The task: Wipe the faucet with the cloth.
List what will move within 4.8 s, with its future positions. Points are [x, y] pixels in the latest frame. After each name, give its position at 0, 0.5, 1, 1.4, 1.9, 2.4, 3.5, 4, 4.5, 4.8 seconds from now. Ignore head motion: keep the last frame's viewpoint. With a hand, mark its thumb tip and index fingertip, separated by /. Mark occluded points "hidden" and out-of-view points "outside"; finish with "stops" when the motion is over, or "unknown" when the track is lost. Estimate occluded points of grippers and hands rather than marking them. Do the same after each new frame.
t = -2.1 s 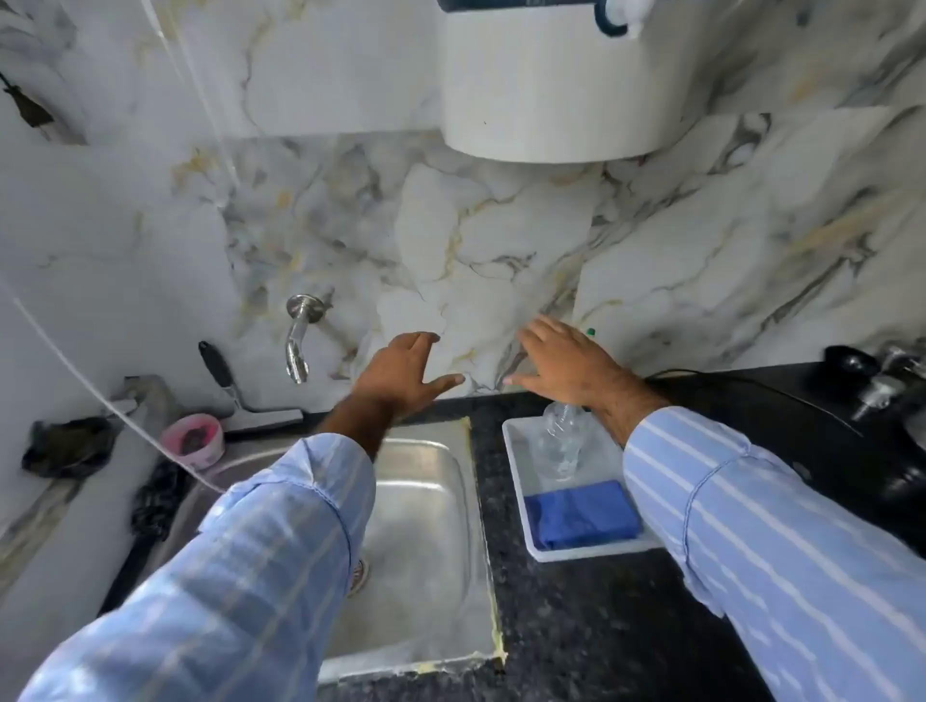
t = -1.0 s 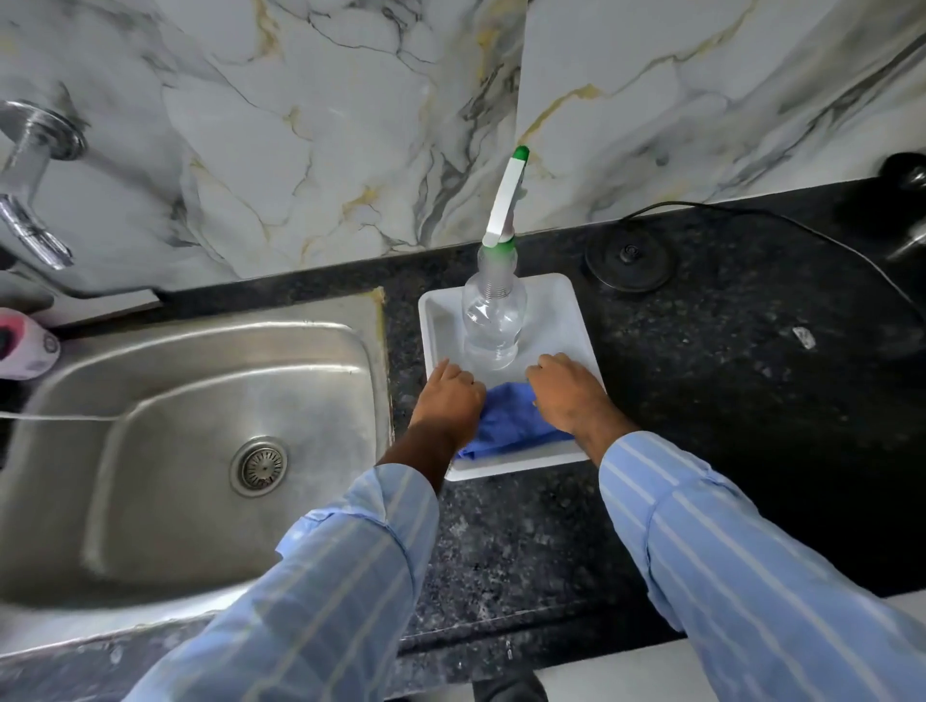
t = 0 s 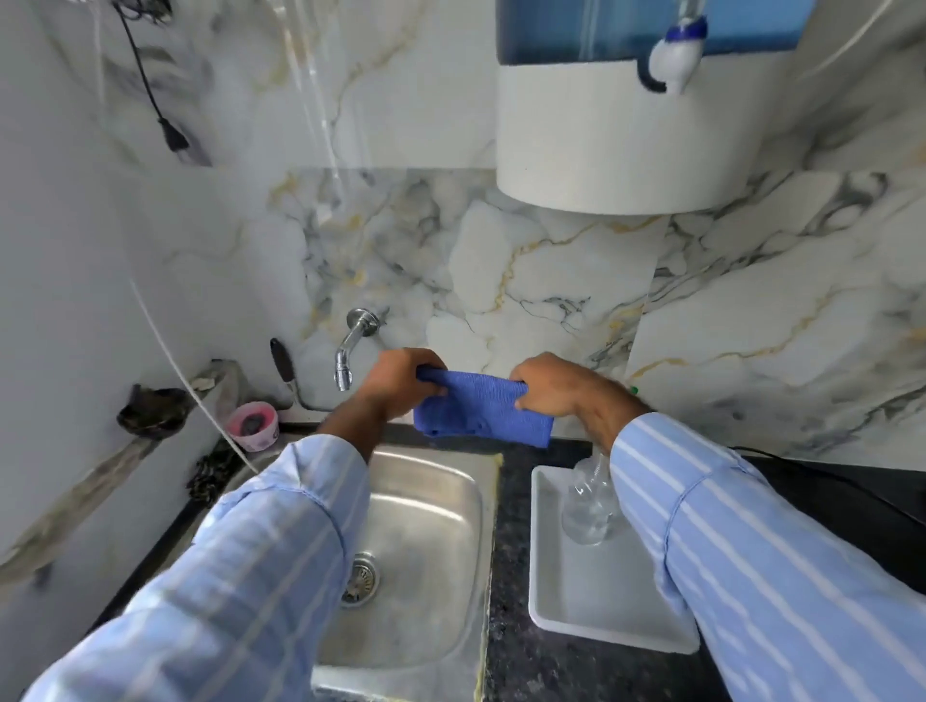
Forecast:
blue cloth: [482, 407] [339, 296] [333, 301] [328, 297] [321, 306] [320, 306] [333, 311] [337, 316] [320, 320] [327, 314]
left hand: [426, 385]/[432, 373] [324, 296]/[319, 287] [328, 305]/[318, 301] [329, 298]/[318, 294] [346, 243]/[335, 200] stops
right hand: [514, 397]/[517, 398] [398, 300]/[414, 305] [389, 308]/[399, 306] [367, 330]/[354, 318] [327, 336]/[333, 343] [351, 320]/[355, 333] [345, 336]/[350, 339] [334, 351]/[343, 354] [349, 329]/[350, 342] [352, 318]/[348, 327]

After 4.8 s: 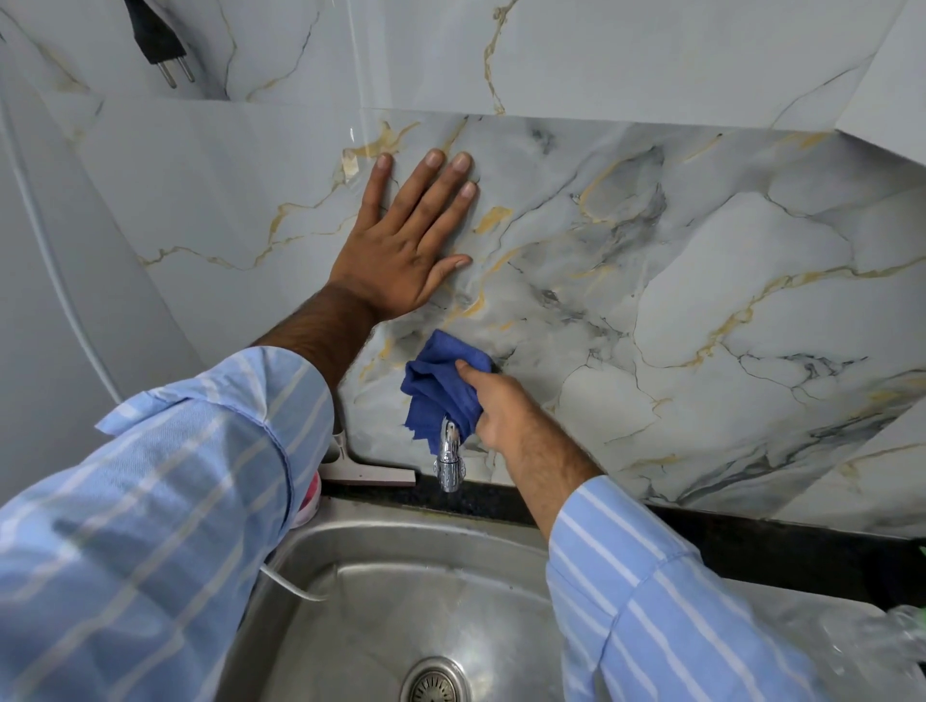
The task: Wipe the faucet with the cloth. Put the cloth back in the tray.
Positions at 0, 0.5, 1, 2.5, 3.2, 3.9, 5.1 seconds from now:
blue cloth: [443, 384] [426, 424] [423, 466] [517, 411] [528, 435] [634, 500] outside
left hand: [458, 246]/[454, 173] [457, 245]/[455, 174] [459, 245]/[456, 175] [457, 244]/[452, 172] [462, 247]/[460, 176] [616, 489]/[612, 476] outside
right hand: [453, 363]/[443, 375] [428, 420]/[434, 431] [417, 469]/[431, 446] [525, 432]/[534, 415] [546, 444]/[542, 444] [628, 501]/[647, 398] outside

